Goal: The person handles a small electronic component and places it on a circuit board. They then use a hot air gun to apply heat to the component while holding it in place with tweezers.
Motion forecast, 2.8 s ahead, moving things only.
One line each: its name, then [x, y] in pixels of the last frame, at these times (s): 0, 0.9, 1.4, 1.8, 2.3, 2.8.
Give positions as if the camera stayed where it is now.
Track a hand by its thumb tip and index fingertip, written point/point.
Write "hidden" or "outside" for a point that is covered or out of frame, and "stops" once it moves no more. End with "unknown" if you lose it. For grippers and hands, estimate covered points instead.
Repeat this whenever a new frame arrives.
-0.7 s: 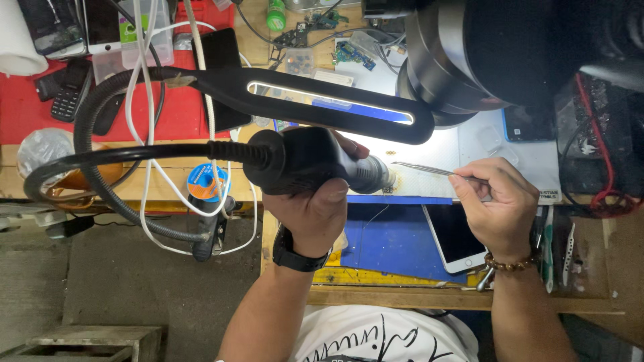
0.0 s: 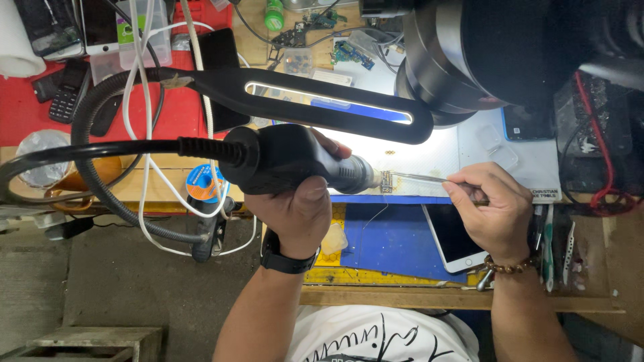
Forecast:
black hot air gun: [292, 160] [280, 157] [268, 158] [250, 163] [232, 169] [234, 168]
left hand: [318, 193]/[307, 139] [312, 185]/[294, 137] [295, 189]/[279, 139] [271, 191]/[251, 137] [255, 199]/[240, 144] [260, 195]/[242, 145]

